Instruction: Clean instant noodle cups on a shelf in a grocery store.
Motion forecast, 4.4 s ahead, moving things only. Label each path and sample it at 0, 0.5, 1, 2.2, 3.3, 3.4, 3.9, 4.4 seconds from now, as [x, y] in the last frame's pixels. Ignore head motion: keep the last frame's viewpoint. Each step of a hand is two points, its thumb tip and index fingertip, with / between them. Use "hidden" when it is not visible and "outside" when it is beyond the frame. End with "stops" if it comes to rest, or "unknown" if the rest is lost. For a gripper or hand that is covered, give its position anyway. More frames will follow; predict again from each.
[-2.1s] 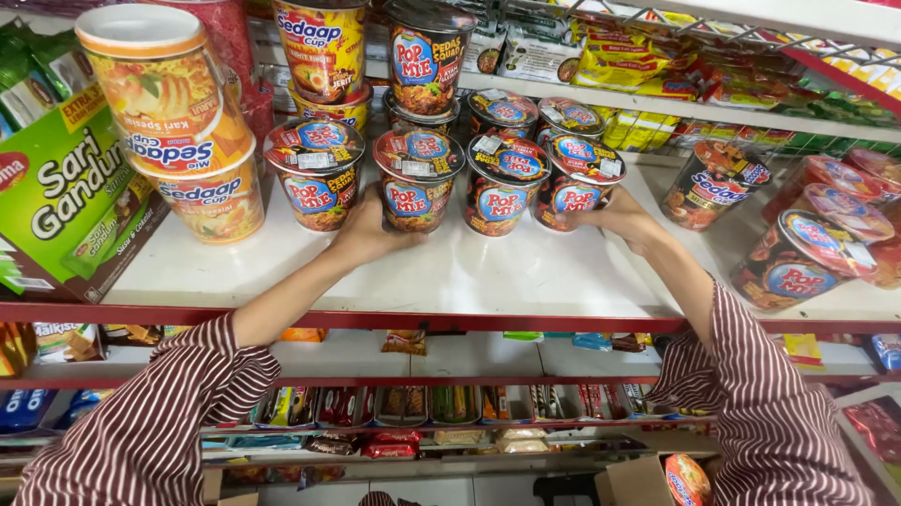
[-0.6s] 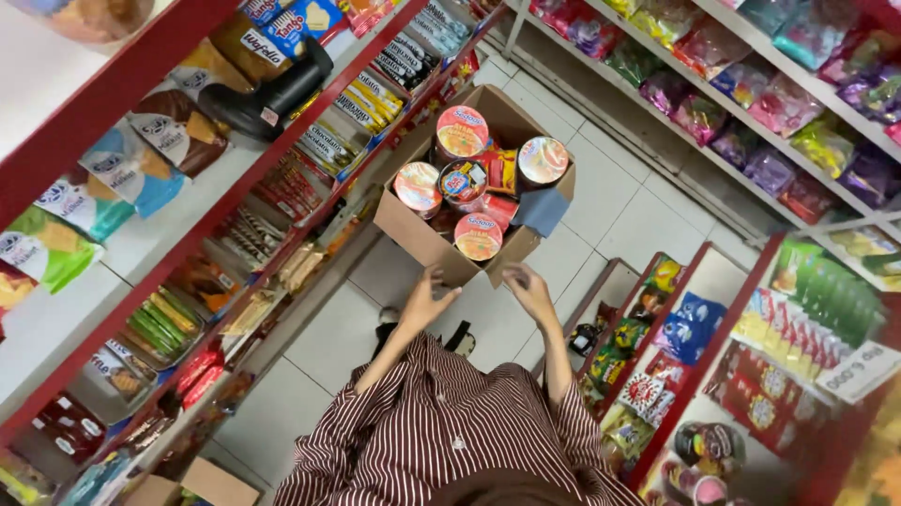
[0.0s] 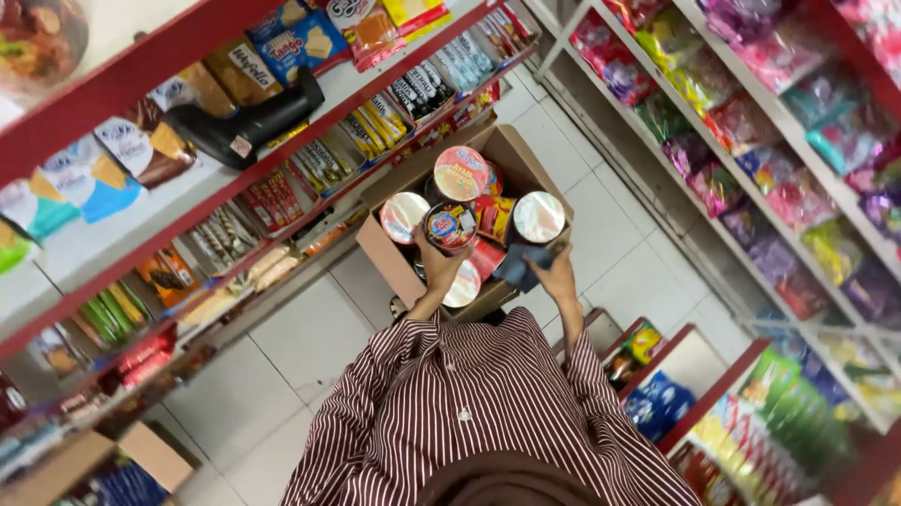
black Pop Mie noodle cup: [450, 228] [431, 232] [434, 282] [487, 325] [524, 304] [527, 280] [493, 343] [464, 328]
blue cloth: [524, 264] [528, 253] [566, 205] [588, 328] [571, 307] [551, 351] [632, 266] [556, 350]
left hand: [473, 246]/[422, 219] [463, 234]/[408, 231] [417, 305]/[413, 278] [499, 320]/[438, 336] [553, 302]/[478, 278] [534, 296]/[481, 291] [522, 347]/[412, 324] [455, 328]/[396, 321]
right hand: [524, 256]/[560, 242] [536, 256]/[536, 239] [558, 200]/[556, 170] [562, 308]/[548, 286] [554, 294]/[522, 269] [541, 339]/[508, 329] [628, 240]/[583, 219] [547, 339]/[518, 324]

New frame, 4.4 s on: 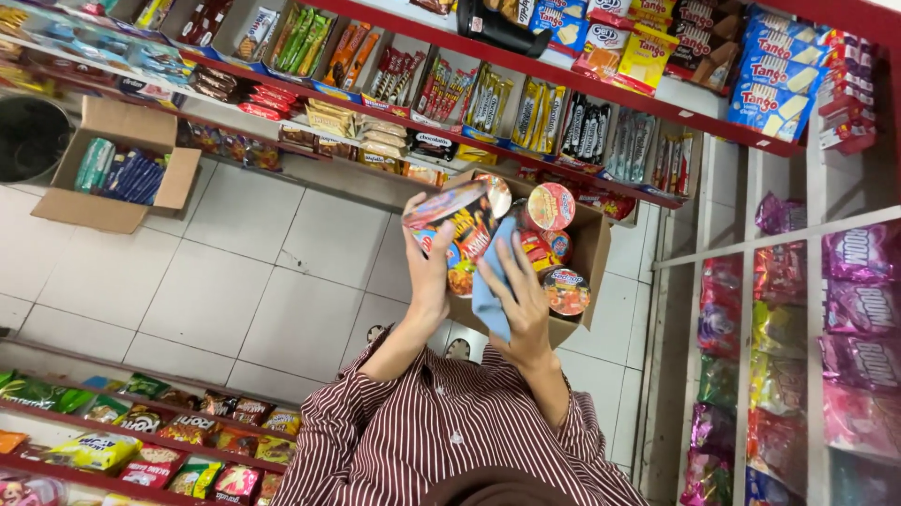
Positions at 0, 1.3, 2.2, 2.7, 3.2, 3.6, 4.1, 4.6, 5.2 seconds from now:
black Pop Mie noodle cup: [453, 236] [461, 248] [434, 227] [443, 241] [474, 219] [470, 228] [448, 231] [447, 234] [442, 239]
blue cloth: [493, 281] [523, 270] [489, 291] [491, 259] [488, 276] [564, 287] [511, 300] [465, 291] [482, 283]
left hand: [450, 227]/[423, 195] [420, 232]/[457, 215] [418, 215]/[425, 204] [408, 227]/[444, 213] [462, 232]/[449, 195] [436, 226]/[473, 229] [414, 217]/[461, 214] [412, 224]/[461, 223] [414, 228]/[455, 227]
right hand: [487, 300]/[487, 255] [511, 276]/[507, 232] [473, 306]/[476, 266] [477, 268]/[485, 214] [475, 291]/[481, 255] [572, 284]/[562, 266] [500, 305]/[495, 273] [452, 300]/[457, 260] [463, 294]/[470, 255]

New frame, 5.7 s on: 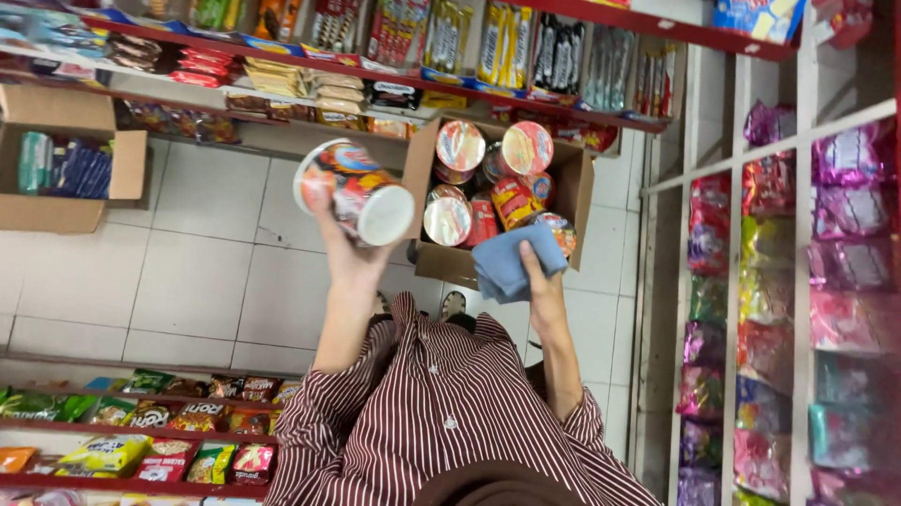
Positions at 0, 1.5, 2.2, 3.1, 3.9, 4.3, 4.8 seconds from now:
black Pop Mie noodle cup: [352, 193] [374, 234] [239, 197] outside outside outside outside
blue cloth: [517, 261] [472, 241] [495, 250] stops
black barcode scanner: outside outside outside outside outside [335, 32] [128, 8]
left hand: [311, 195]/[355, 180] [418, 260]/[348, 231] [283, 231]/[201, 198] outside outside outside outside
right hand: [526, 249]/[528, 236] [460, 240]/[468, 216] [266, 244]/[268, 151] outside outside [341, 76]/[352, 54] [135, 55]/[136, 16]

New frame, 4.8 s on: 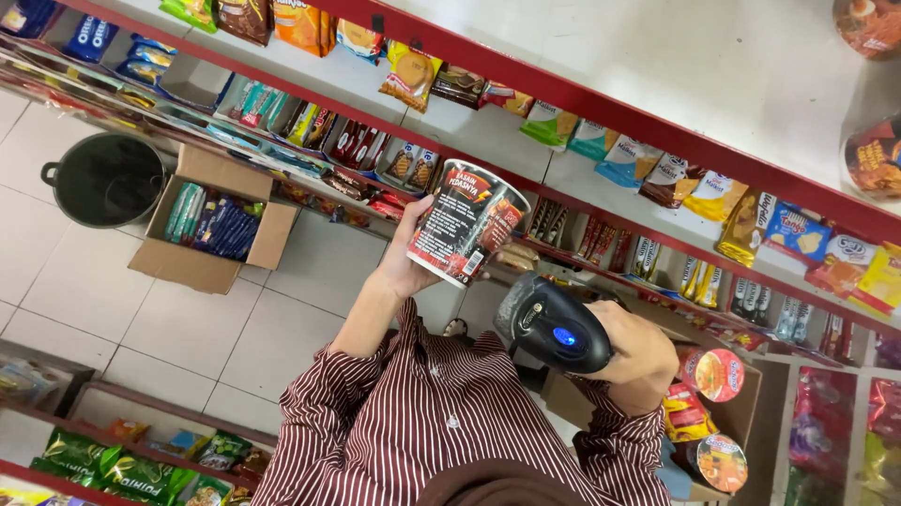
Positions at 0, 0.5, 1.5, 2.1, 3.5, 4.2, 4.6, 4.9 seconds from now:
black Pop Mie noodle cup: [466, 222] [463, 225] [409, 254] [446, 246] outside outside outside outside
black barcode scanner: [555, 326] [554, 328] [708, 173] hidden hidden hidden hidden hidden
left hand: [423, 195]/[478, 215] [420, 197]/[480, 212] [381, 254]/[398, 238] [462, 273]/[413, 226] outside outside outside outside
right hand: [560, 373]/[558, 332] [570, 375]/[563, 338] [688, 163]/[723, 148] [695, 162]/[715, 166] [502, 67]/outside outside outside outside

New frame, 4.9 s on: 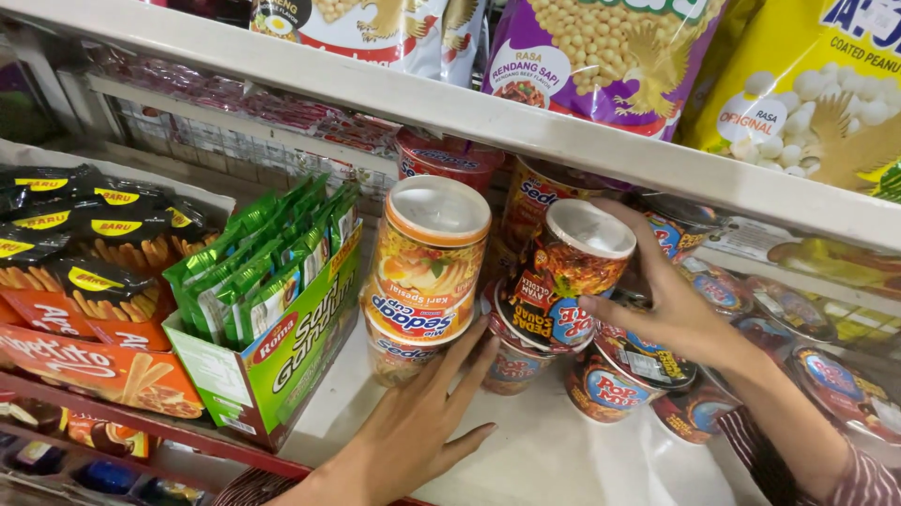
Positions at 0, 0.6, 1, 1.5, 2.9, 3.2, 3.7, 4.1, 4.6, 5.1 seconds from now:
black Pop Mie noodle cup: [567, 277] [545, 273] [514, 279] stops
black Pop Mie noodle cup: [711, 394] [711, 394] [711, 394] [711, 394] [742, 330] [734, 358] [779, 364] [696, 324] [683, 340] [713, 336]
Pop Mie noodle cup with red and black lid: [624, 372] [624, 372] [624, 372] [624, 372] [624, 372] [624, 372] [602, 373] [601, 383] [613, 397] [613, 393]
left hand: [493, 434]/[485, 342] [489, 427]/[482, 338] [482, 428]/[482, 336] [473, 427]/[485, 340] [561, 436]/[561, 375] [620, 435]/[573, 332] [611, 443]/[558, 338] [623, 437]/[565, 354] [632, 447]/[578, 358] [629, 429]/[588, 348]
right hand: [581, 308]/[595, 204] [547, 300]/[579, 207] [554, 300]/[602, 200] [642, 415]/[638, 357] [721, 387]/[723, 334] [711, 427]/[723, 366] [803, 424]/[854, 303] [719, 348]/[717, 241] [709, 368]/[707, 248] outside

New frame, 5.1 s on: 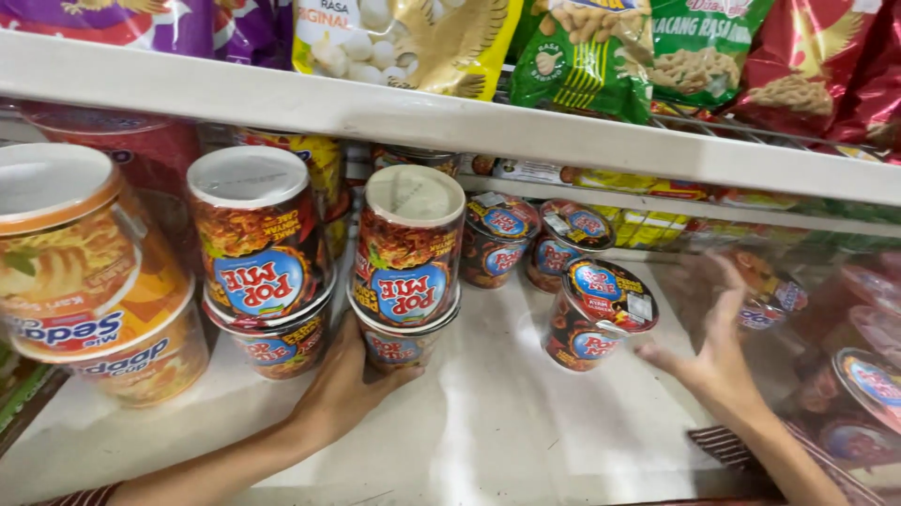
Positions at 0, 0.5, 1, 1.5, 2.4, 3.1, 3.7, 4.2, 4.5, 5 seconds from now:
black Pop Mie noodle cup: [595, 315] [609, 333] [663, 249] [543, 221] [521, 202] stops
black Pop Mie noodle cup: [567, 242] [567, 242] [567, 242] [567, 242] [604, 263] [564, 304] [500, 298] [496, 327] stops
Pop Mie noodle cup with red and black lid: [400, 337] [415, 339] [420, 345] [424, 353] [425, 345] [417, 335] [396, 324] [391, 344] stops
left hand: [420, 370]/[379, 299] [430, 374]/[395, 304] [434, 378]/[405, 300] [439, 383]/[411, 308] [436, 384]/[402, 304] [429, 366]/[395, 296] [417, 354]/[373, 283] [364, 501]/[346, 380] outside outside/[284, 490]
right hand: [635, 351]/[702, 251] [589, 388]/[597, 341] [689, 273]/[727, 196] [568, 199]/[575, 146] [587, 297]/[627, 250] [530, 352]/[558, 298] [472, 337]/[498, 287] [535, 442]/[538, 373] outside/[518, 484] outside/[528, 497]

